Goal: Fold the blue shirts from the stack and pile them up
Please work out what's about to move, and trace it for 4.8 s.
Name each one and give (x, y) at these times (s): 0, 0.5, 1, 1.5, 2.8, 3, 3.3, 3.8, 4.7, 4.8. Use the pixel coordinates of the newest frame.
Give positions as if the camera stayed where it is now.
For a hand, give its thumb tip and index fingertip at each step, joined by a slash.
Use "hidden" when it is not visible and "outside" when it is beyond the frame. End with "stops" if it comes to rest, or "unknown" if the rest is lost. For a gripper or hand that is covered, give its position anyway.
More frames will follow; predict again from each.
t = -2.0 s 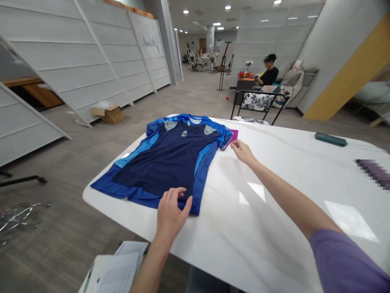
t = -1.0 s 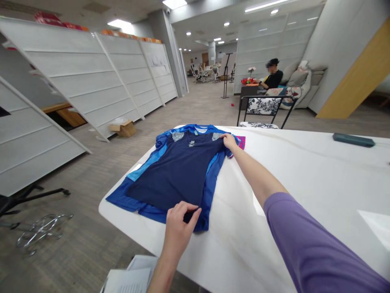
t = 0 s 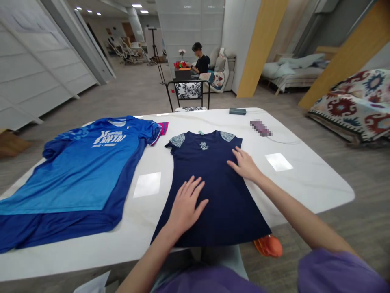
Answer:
navy T-shirt with gray shoulders: (208, 186) (208, 186) (207, 189) (219, 184) (223, 181) (227, 186) (227, 185) (215, 181) (211, 181) (211, 181)
left hand: (206, 199)/(206, 184) (171, 163)/(164, 160) (169, 147)/(165, 145) (194, 126)/(191, 121) (220, 137)/(217, 134) (239, 139)/(231, 137) (242, 139)/(236, 136) (205, 134)/(200, 129) (214, 227)/(219, 207) (208, 264)/(214, 228)
right hand: (229, 162)/(232, 150) (209, 218)/(210, 198) (166, 257)/(165, 252) (220, 244)/(222, 226) (248, 213)/(253, 203) (266, 214)/(273, 214) (268, 216)/(268, 217) (232, 235)/(226, 226) (238, 243)/(230, 219) (241, 241)/(230, 223)

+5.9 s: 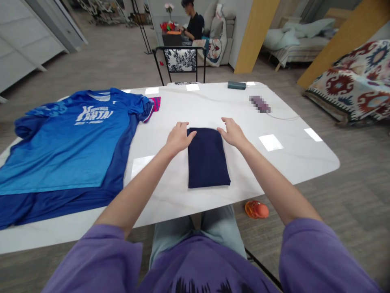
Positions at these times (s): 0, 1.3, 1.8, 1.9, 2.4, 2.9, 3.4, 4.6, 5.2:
navy T-shirt with gray shoulders: (207, 158) (260, 149) (301, 146) (308, 147) (302, 146) stops
light blue Yantai marathon T-shirt: (76, 142) (76, 142) (76, 142) (76, 142) (76, 142) (81, 148) (102, 157) (210, 153) (210, 153)
left hand: (195, 132)/(192, 125) (284, 173)/(282, 174) (318, 194)/(324, 187) (290, 196)/(294, 190) (78, 197)/(78, 190) (71, 184)/(78, 182) (108, 193)/(112, 192) (188, 112)/(185, 106) (191, 161)/(191, 143)
right hand: (218, 128)/(219, 119) (271, 140)/(263, 133) (296, 131)/(295, 124) (286, 136)/(287, 129) (208, 133)/(212, 131) (126, 113)/(129, 107) (150, 103)/(151, 103) (222, 108)/(226, 104) (236, 156)/(239, 139)

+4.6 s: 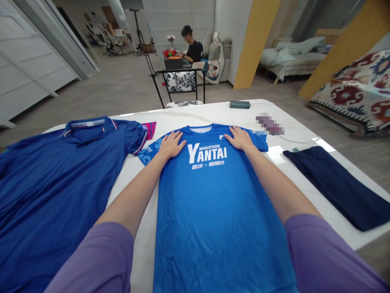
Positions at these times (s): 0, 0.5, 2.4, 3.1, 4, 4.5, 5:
light blue Yantai marathon T-shirt: (216, 208) (216, 208) (253, 208) (244, 198) (235, 223) (233, 217) (212, 219)
left hand: (185, 141)/(183, 133) (187, 227)/(187, 196) unknown
right hand: (226, 134)/(231, 128) (253, 213)/(255, 185) outside (214, 286)/(206, 255) (333, 290)/(333, 281) outside outside

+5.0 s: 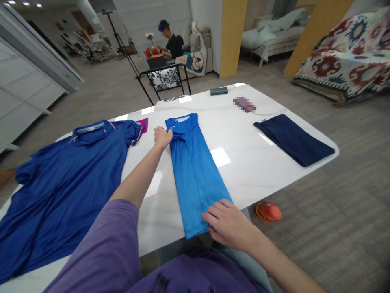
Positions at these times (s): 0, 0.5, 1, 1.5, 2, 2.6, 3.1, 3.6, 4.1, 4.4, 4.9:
light blue Yantai marathon T-shirt: (195, 175) (193, 171) (193, 171) (191, 201) (182, 180) (190, 162) (190, 161) (325, 141) (297, 142) stops
left hand: (173, 128)/(169, 127) (197, 131)/(193, 123) (189, 229)/(192, 209) (180, 287)/(194, 279) (145, 167)/(151, 163) (180, 147)/(178, 140) (175, 141)/(171, 140) (312, 132)/(290, 116) (279, 127)/(276, 117) (291, 145)/(287, 132) (124, 223)/(119, 205)
right hand: (208, 225)/(206, 220) (206, 205)/(201, 184) (232, 222)/(220, 208) (240, 265)/(228, 260) (200, 154)/(202, 150) (188, 144)/(191, 135) (199, 135)/(200, 133) outside (298, 116)/(298, 108) (285, 125)/(283, 120) unknown

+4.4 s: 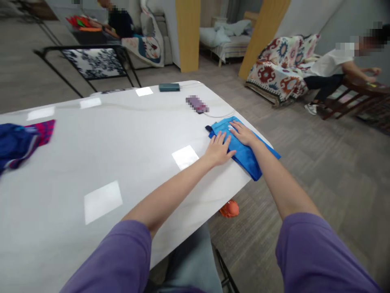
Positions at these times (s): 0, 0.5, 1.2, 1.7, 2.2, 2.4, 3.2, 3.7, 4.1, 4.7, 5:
royal blue polo shirt: (15, 145) (15, 145) outside outside outside (35, 252) (112, 198) stops
left hand: (236, 153)/(232, 138) outside outside outside outside outside (81, 144)/(79, 135) (70, 142)/(67, 127) outside/(7, 282) outside (36, 156)/(39, 146)

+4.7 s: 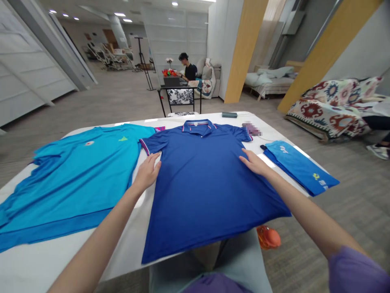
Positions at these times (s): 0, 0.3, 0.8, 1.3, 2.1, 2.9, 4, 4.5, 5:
royal blue polo shirt: (204, 183) (204, 183) (204, 183) (209, 182) (214, 171) (236, 169) (222, 165) (219, 166) (229, 179)
left hand: (159, 163)/(160, 156) (166, 144)/(165, 140) (159, 142)/(156, 136) (145, 138)/(140, 139) (161, 116)/(159, 114) (206, 161)/(204, 154) (202, 187)/(194, 165) (204, 188)/(202, 170) (223, 165)/(217, 159)
right hand: (239, 157)/(239, 149) (231, 132)/(232, 128) (226, 132)/(231, 128) (152, 244)/(160, 232) (188, 219)/(183, 212) (238, 208)/(232, 204) (177, 124)/(180, 123) (212, 196)/(208, 179) (278, 193)/(281, 188)

